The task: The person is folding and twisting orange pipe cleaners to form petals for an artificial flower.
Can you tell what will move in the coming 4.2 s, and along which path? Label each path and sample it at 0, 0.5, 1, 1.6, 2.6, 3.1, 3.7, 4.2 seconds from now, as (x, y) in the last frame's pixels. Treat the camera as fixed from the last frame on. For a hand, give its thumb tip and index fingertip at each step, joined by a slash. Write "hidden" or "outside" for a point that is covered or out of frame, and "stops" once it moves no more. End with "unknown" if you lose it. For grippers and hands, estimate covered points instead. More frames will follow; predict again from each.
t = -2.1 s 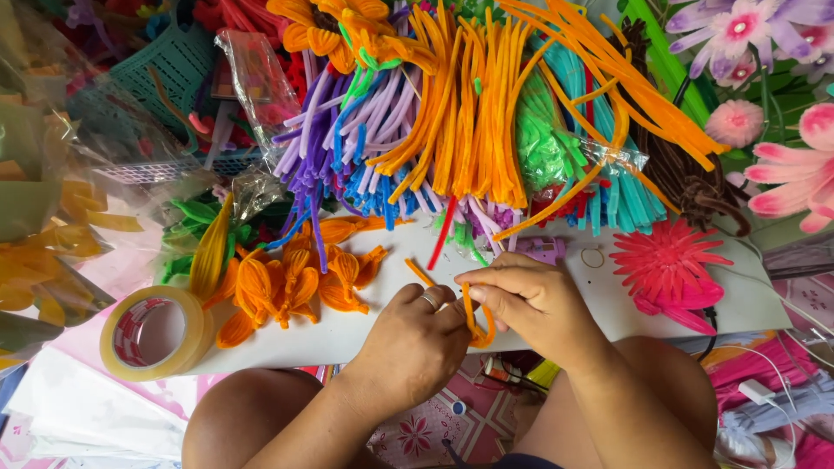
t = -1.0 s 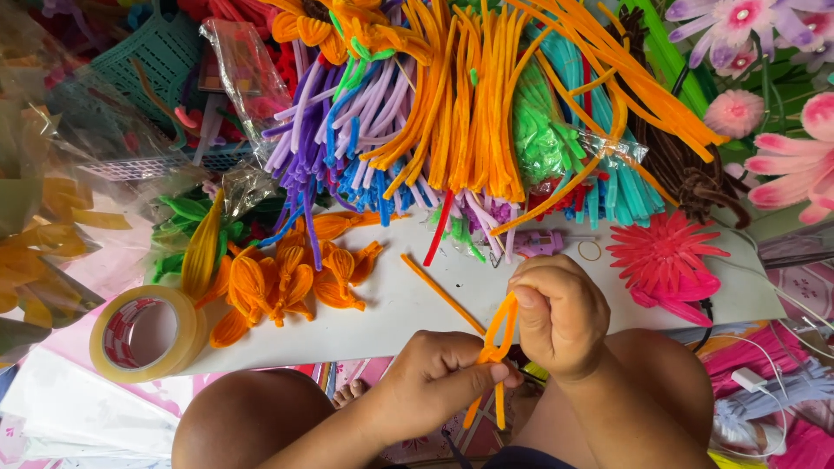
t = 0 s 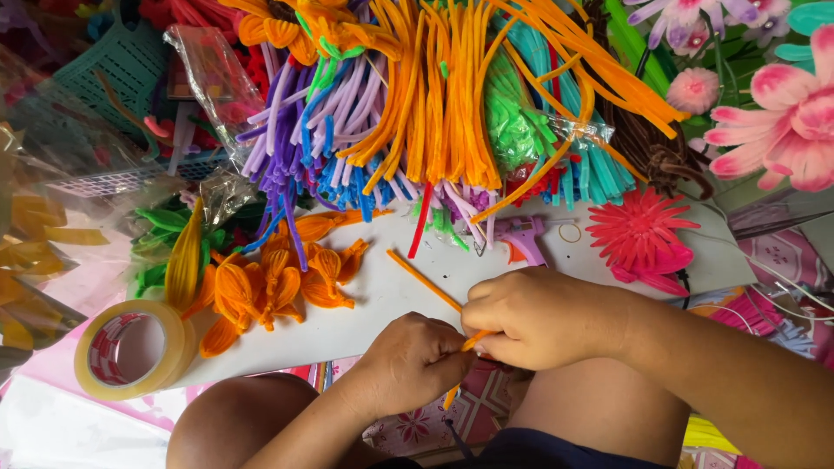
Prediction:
orange pipe cleaner petal: (474, 343) (465, 335) (463, 354) (477, 364) (483, 342) (452, 302) (439, 292) (424, 291)
left hand: (464, 362)/(448, 375) (466, 345)/(467, 345) (460, 345)/(472, 343) (467, 359)/(480, 361) (475, 348)/(482, 351) (457, 331)/(460, 333) (445, 308)/(453, 300) (443, 307)/(451, 306)
right hand: (490, 343)/(494, 341) (482, 330)/(492, 332) (479, 342)/(477, 333) (495, 357)/(492, 349) (492, 336)/(484, 327) (475, 315)/(484, 311) (474, 318)/(471, 311) (445, 321)/(438, 308)

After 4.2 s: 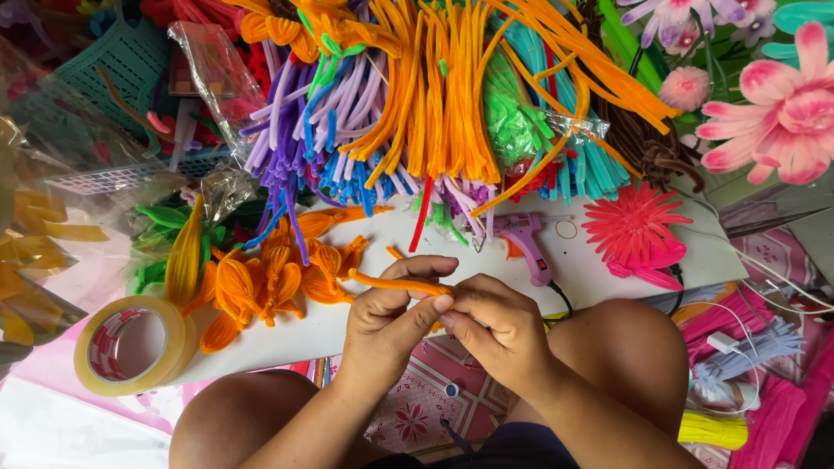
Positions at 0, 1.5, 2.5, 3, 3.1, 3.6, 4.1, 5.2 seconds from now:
orange pipe cleaner petal: (424, 288) (454, 316) (460, 302) (454, 319) (453, 317) (442, 292) (448, 285) (432, 315)
left hand: (443, 304)/(450, 303) (426, 324)/(429, 323) (415, 317)/(420, 306) (430, 341)/(428, 341) (433, 340)/(431, 339) (430, 313)/(423, 320) (438, 307)/(443, 308) (414, 329)/(416, 302)
right hand: (445, 318)/(437, 306) (464, 315)/(464, 315) (476, 300)/(474, 303) (466, 311)/(468, 314) (464, 311)/(467, 312) (461, 319)/(473, 343) (444, 319)/(430, 327) (452, 336)/(457, 346)

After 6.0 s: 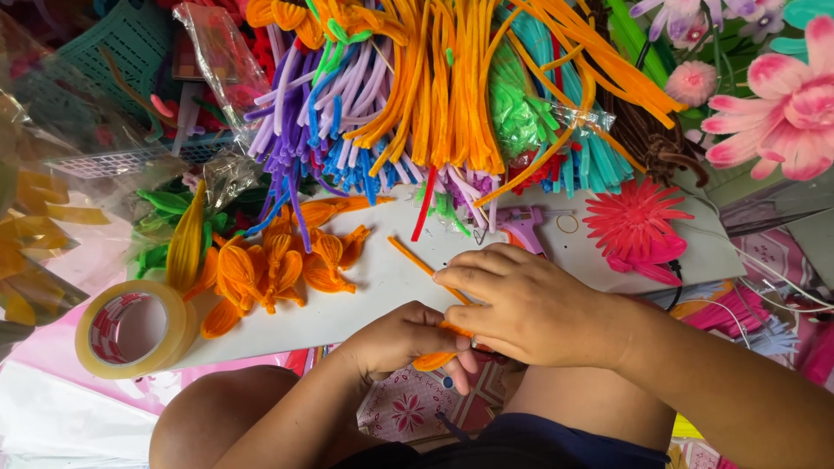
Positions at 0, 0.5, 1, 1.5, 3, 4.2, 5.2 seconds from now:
orange pipe cleaner petal: (440, 352) (441, 354) (439, 359) (460, 336) (456, 294) (436, 350) (421, 318)
left hand: (461, 346)/(470, 361) (461, 350)/(469, 367) (453, 343)/(458, 350) (463, 338)/(470, 343) (457, 297)/(460, 305) (466, 328)/(468, 343) (425, 325)/(409, 335)
right hand: (470, 336)/(456, 319) (471, 333)/(474, 327) (462, 324)/(482, 336) (473, 315)/(486, 312) (469, 286)/(468, 287) (477, 322)/(465, 315) (440, 311)/(438, 308)

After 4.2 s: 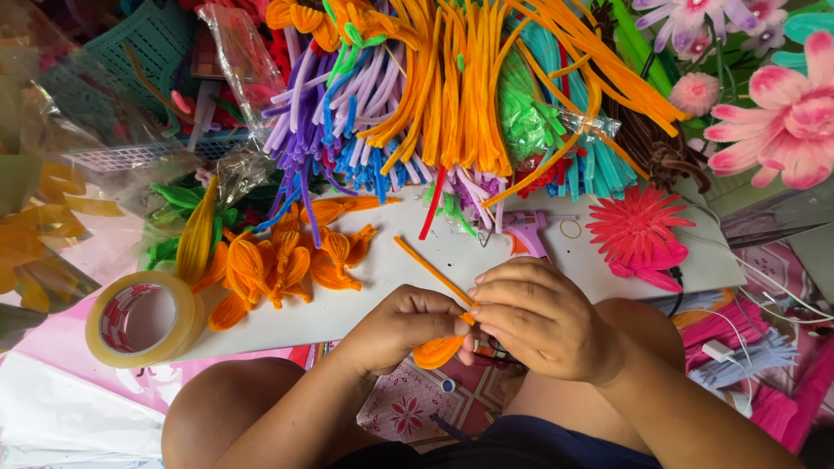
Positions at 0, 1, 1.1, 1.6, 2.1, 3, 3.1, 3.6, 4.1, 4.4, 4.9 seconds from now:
orange pipe cleaner petal: (442, 347) (426, 317) (423, 316) (432, 259) (451, 286) (466, 284) (467, 281) (465, 296) (470, 311) (470, 298) (480, 294)
left hand: (470, 326)/(472, 342) (429, 323)/(413, 333) (426, 324)/(414, 330) (442, 292)/(438, 293) (445, 314)/(439, 319) (457, 312)/(456, 320) (461, 311)/(457, 320) (459, 316)/(467, 322) (463, 329)/(470, 336) (466, 322)/(471, 333) (469, 318)/(470, 326)
right hand: (483, 320)/(471, 313) (445, 309)/(443, 307) (444, 313)/(444, 311) (441, 302)/(447, 316) (466, 298)/(467, 298) (459, 300)/(443, 288) (461, 298)/(445, 287) (495, 277)/(466, 268) (492, 291)/(482, 290) (490, 289)/(468, 277) (461, 301)/(444, 286)

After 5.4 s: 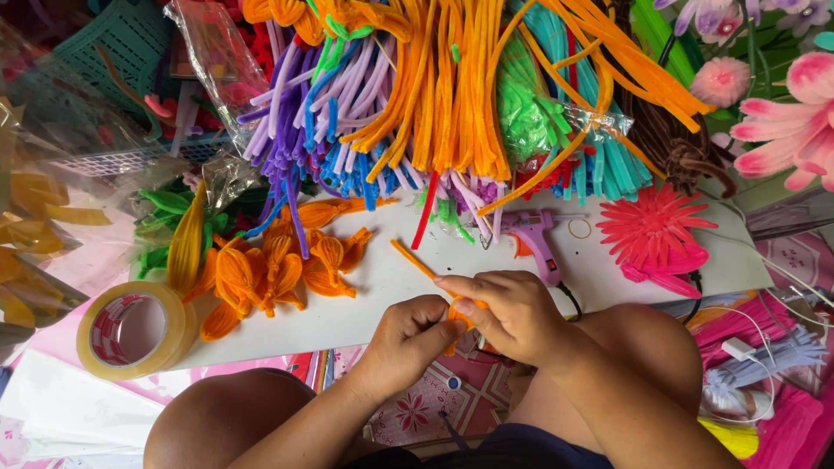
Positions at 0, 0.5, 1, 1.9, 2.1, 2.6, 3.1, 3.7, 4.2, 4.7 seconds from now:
orange pipe cleaner petal: (463, 313) (467, 306) (451, 294) (454, 314) (458, 312) (455, 300) (456, 296) (458, 302) (460, 306) (463, 306)
left hand: (459, 328)/(462, 344) (449, 312)/(459, 311) (441, 313)/(444, 307) (446, 327)/(450, 319) (454, 330)/(456, 327) (451, 323)/(440, 319) (443, 321)/(437, 312) (439, 314)/(435, 307) (444, 310)/(438, 303) (453, 332)/(441, 334)
right hand: (461, 306)/(442, 282) (491, 293)/(484, 295) (473, 303)/(464, 299) (470, 299)/(465, 302) (475, 293)/(466, 298) (469, 288)/(451, 283) (477, 293)/(462, 248) (474, 293)/(467, 242) (473, 297)/(463, 248) (489, 286)/(464, 265)

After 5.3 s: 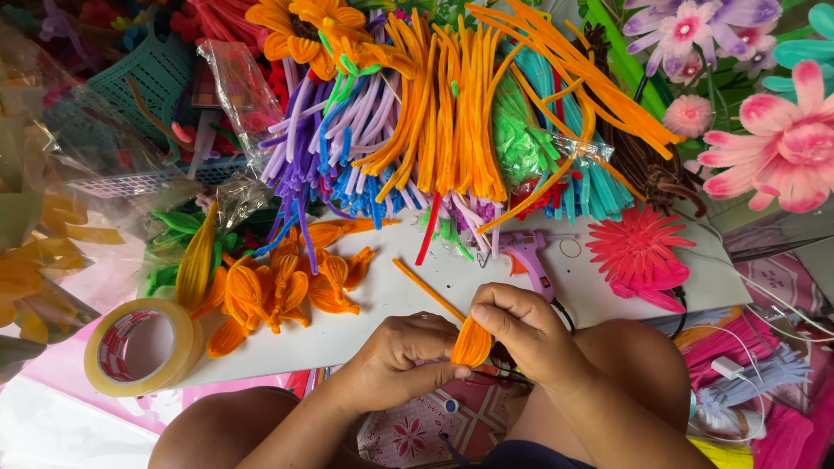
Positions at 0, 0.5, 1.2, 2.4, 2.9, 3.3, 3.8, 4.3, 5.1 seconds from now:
orange pipe cleaner petal: (472, 341) (474, 334) (459, 317) (473, 355) (467, 340) (456, 325) (451, 317) (451, 329) (473, 329)
left hand: (463, 378)/(465, 368) (457, 367)/(461, 360) (449, 326)/(448, 329) (463, 357)/(460, 363) (457, 350)/(455, 349) (458, 334)/(449, 342) (448, 325)/(450, 327) (454, 332)/(452, 341) (464, 352)/(469, 362)
right hand: (479, 312)/(476, 327) (492, 303)/(480, 316) (476, 321)/(457, 299) (489, 349)/(481, 343) (487, 331)/(473, 325) (474, 323)/(479, 324) (474, 325)/(478, 330) (470, 326)/(468, 328) (463, 339)/(446, 323)

